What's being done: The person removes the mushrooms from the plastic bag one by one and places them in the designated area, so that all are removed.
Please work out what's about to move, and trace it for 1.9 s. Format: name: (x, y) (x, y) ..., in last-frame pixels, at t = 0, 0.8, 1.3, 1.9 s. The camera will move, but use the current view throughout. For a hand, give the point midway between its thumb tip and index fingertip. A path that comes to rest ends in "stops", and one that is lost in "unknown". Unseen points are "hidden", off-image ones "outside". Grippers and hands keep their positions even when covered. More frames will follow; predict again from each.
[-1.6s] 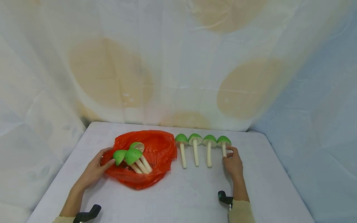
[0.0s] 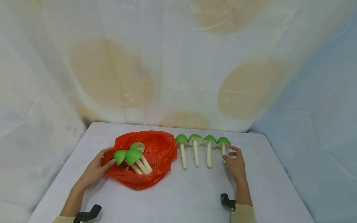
right hand: (228, 151) (219, 146) (206, 143) unknown

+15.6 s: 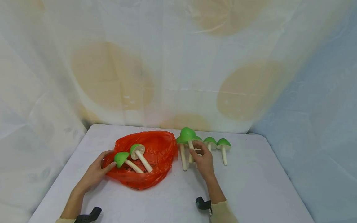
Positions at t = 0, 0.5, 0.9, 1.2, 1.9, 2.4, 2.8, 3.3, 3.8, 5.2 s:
green-capped toy mushroom: (190, 142) (194, 142) (199, 141) (202, 141) (210, 142) (219, 143) (225, 144) (233, 145) (240, 148) (240, 151)
right hand: (192, 147) (196, 147) (201, 146) (204, 146) (213, 146) (221, 148) (227, 148) (235, 150) (243, 152) (243, 156)

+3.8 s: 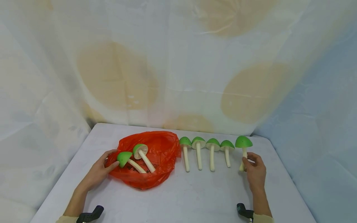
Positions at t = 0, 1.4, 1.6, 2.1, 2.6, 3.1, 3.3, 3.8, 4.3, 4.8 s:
right hand: (246, 155) (246, 158) (246, 158) (245, 158) (245, 158) (246, 157) (246, 156) (239, 152) (227, 150) (217, 148)

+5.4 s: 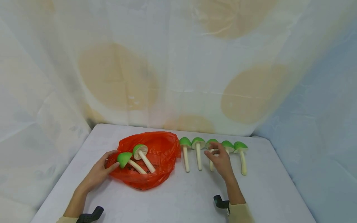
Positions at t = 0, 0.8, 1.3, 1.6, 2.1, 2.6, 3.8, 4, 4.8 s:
right hand: (207, 147) (191, 147) (182, 146) (176, 147) (168, 149) (161, 151) (152, 164) (151, 165) (150, 166)

